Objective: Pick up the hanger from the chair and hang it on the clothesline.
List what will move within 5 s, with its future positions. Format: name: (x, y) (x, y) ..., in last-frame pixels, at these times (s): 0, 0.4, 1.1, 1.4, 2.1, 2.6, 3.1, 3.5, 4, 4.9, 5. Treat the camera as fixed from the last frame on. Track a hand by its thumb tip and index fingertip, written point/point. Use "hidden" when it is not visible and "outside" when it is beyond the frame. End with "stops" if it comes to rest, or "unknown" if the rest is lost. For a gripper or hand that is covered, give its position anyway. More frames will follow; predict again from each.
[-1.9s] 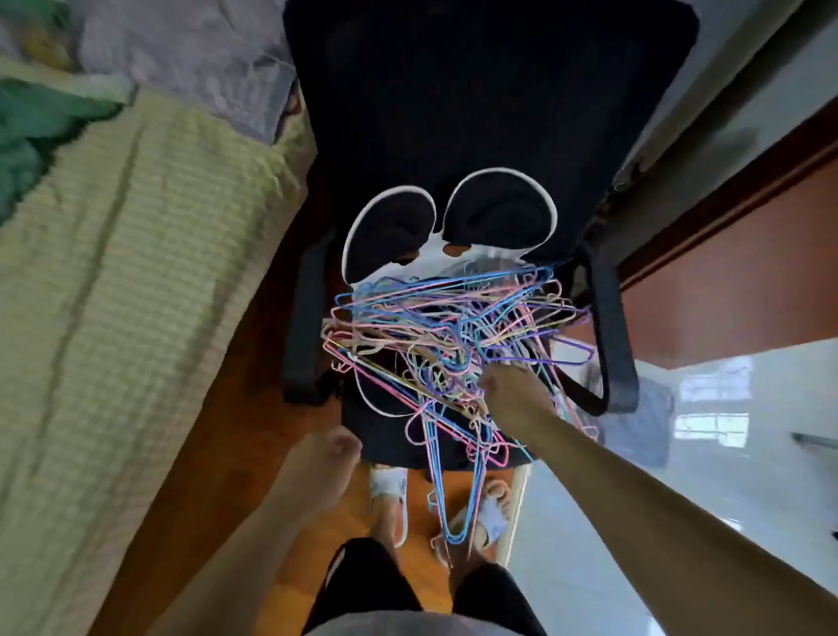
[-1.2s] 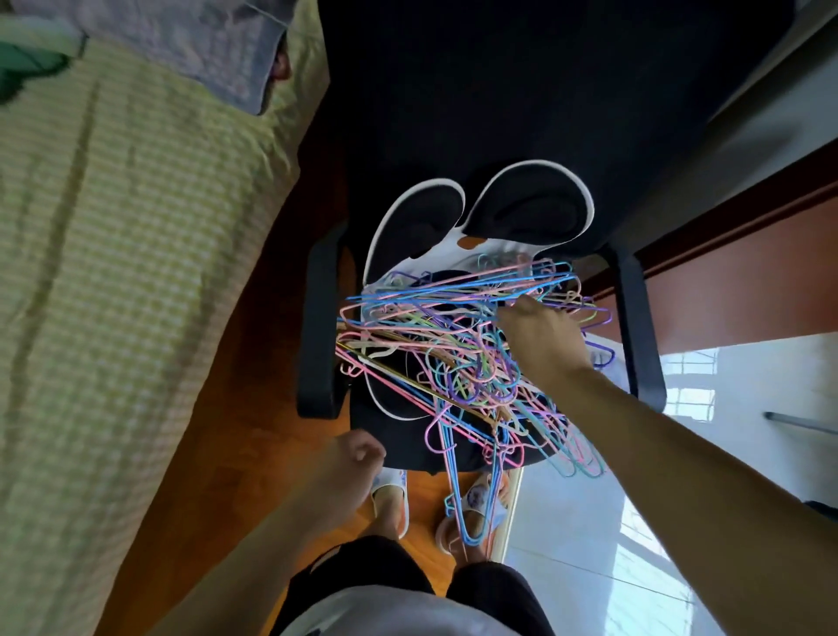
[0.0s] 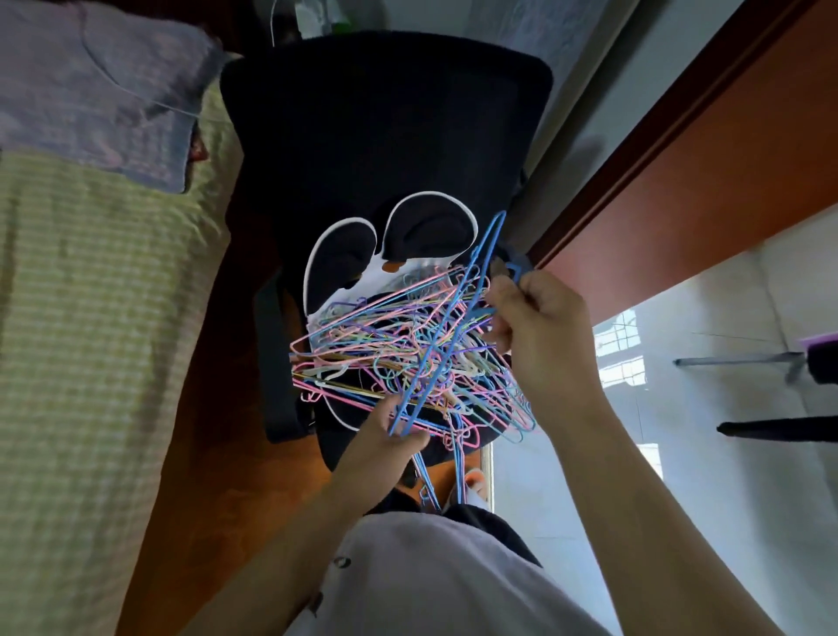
blue wire hanger: (452, 321) (263, 319) (238, 347) (250, 333) (222, 312) (404, 243) (711, 435) outside outside outside outside
pink wire hanger: hidden (385, 310) (385, 310) (385, 310) (378, 311) (509, 402) (758, 516) outside outside outside outside
left hand: (427, 430)/(401, 390) (267, 436)/(263, 408) (241, 474)/(222, 450) (256, 461)/(227, 432) (244, 450)/(216, 416) (404, 402)/(401, 388) outside/(699, 570) outside outside outside outside
right hand: (497, 280)/(503, 318) (437, 388)/(427, 399) (435, 380)/(429, 364) (436, 392)/(429, 374) (460, 281)/(450, 281) (628, 316)/(621, 330) outside outside outside outside outside

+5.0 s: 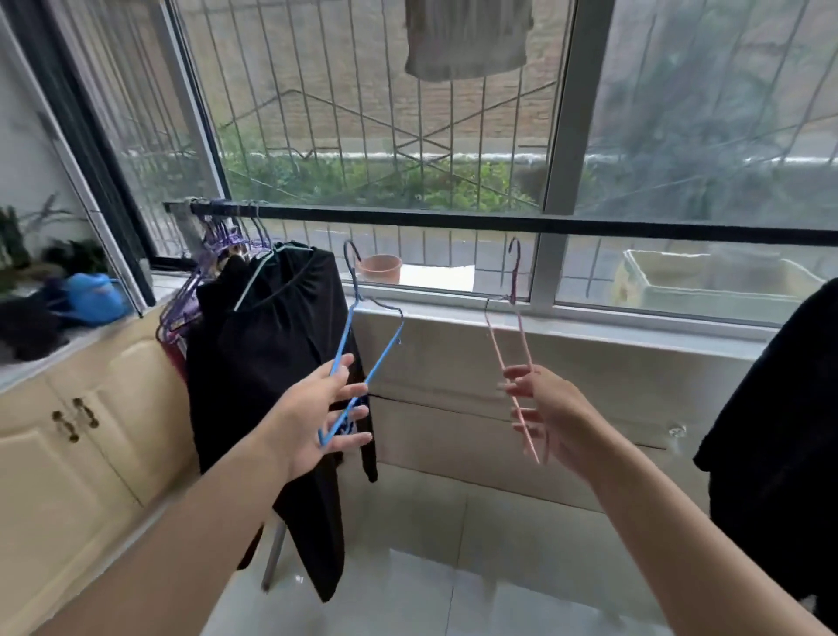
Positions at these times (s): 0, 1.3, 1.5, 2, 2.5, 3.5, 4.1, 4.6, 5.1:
blue wire hanger: (365, 354) (335, 303) (346, 286) (336, 309) (336, 309) hidden hidden hidden hidden
pink wire hanger: (515, 365) (364, 292) (361, 292) (347, 314) (347, 314) hidden hidden hidden hidden
left hand: (344, 367)/(355, 357) (277, 320)/(301, 289) (298, 317)/(316, 289) (268, 343)/(274, 333) outside unknown
right hand: (517, 388)/(499, 379) (313, 294)/(307, 301) (308, 288)/(304, 304) (328, 298)/(329, 310) (232, 581)/(228, 580) unknown

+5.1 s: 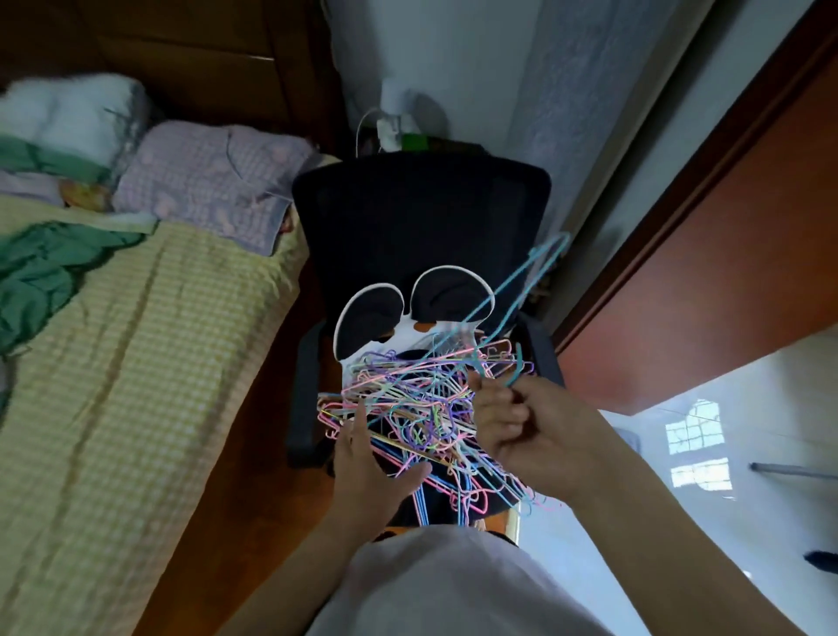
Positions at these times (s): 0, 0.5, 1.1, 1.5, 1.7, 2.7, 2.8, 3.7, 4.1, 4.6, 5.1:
teal wire hanger: (484, 317) (399, 340) (299, 406) (298, 432) (304, 421) (322, 398) (326, 393) outside hidden hidden hidden
purple wire hanger: hidden hidden (458, 376) (448, 385) (457, 378) (514, 388) (525, 397) outside hidden hidden hidden
left hand: (431, 470)/(369, 407) (374, 473)/(365, 436) (326, 492)/(287, 487) (338, 518)/(314, 517) (343, 508)/(339, 515) (367, 498)/(353, 469) (366, 496)/(354, 474) outside unknown
right hand: (481, 396)/(472, 380) (425, 411)/(393, 407) (498, 404)/(492, 397) (503, 397)/(493, 388) (500, 405)/(496, 403) (501, 416)/(496, 399) (508, 424)/(502, 411) outside unknown

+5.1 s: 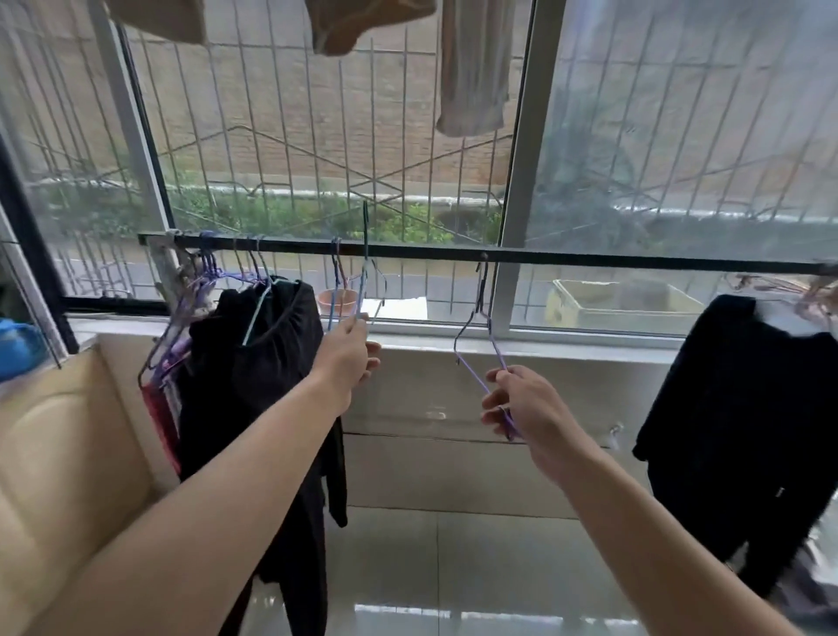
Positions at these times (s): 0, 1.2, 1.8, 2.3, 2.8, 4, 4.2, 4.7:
teal wire hanger: (363, 295) (349, 310) (349, 310) hidden hidden hidden hidden hidden
purple wire hanger: (484, 367) (362, 323) (363, 303) hidden hidden hidden hidden hidden
left hand: (359, 321)/(371, 319) (296, 353)/(302, 344) (284, 384)/(299, 377) outside unknown
right hand: (503, 378)/(485, 382) (365, 340)/(361, 339) (343, 332)/(342, 314) outside unknown

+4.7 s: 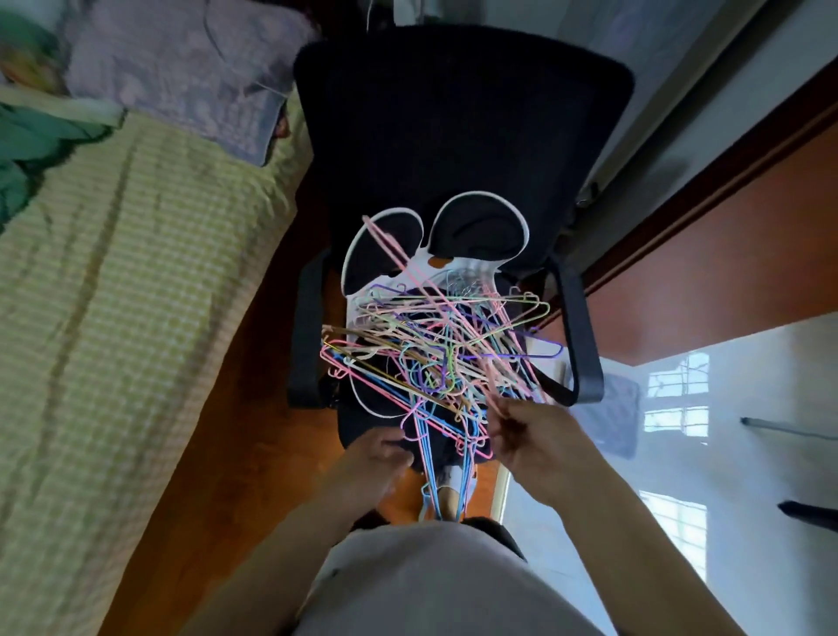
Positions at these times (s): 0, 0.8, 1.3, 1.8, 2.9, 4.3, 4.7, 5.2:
pink wire hanger: (439, 308) (421, 318) (313, 298) (301, 339) (326, 285) hidden hidden hidden
pale green wire hanger: (471, 316) (471, 316) (471, 316) (473, 306) (545, 357) hidden hidden hidden
left hand: (411, 453)/(403, 438) (331, 442)/(312, 375) (303, 445)/(294, 420) (322, 452)/(288, 436) (342, 434)/(326, 406) unknown
right hand: (493, 405)/(480, 402) (446, 411)/(398, 392) (483, 395)/(476, 404) (525, 331)/(517, 320) (579, 407)/(582, 429) unknown

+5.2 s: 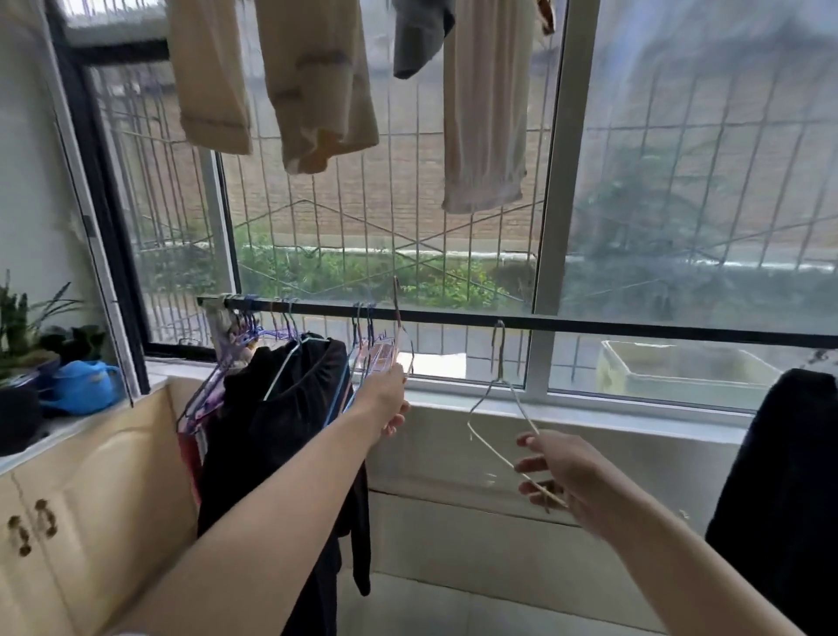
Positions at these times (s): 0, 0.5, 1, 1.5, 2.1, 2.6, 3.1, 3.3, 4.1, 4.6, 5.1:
pink wire hanger: (397, 361) (377, 375) (375, 395) (375, 395) (375, 395) (375, 395) hidden hidden hidden hidden hidden
pale green wire hanger: (511, 435) (474, 409) (429, 369) (385, 380) (393, 409) (393, 409) hidden hidden hidden hidden hidden
left hand: (396, 370)/(406, 387) (377, 395)/(379, 411) (344, 417)/(346, 412) (309, 430)/(310, 422) (326, 510)/(338, 513) outside unknown
right hand: (529, 440)/(516, 449) (488, 415)/(478, 421) (421, 383)/(418, 383) (378, 404)/(378, 407) (414, 468)/(414, 449) outside unknown

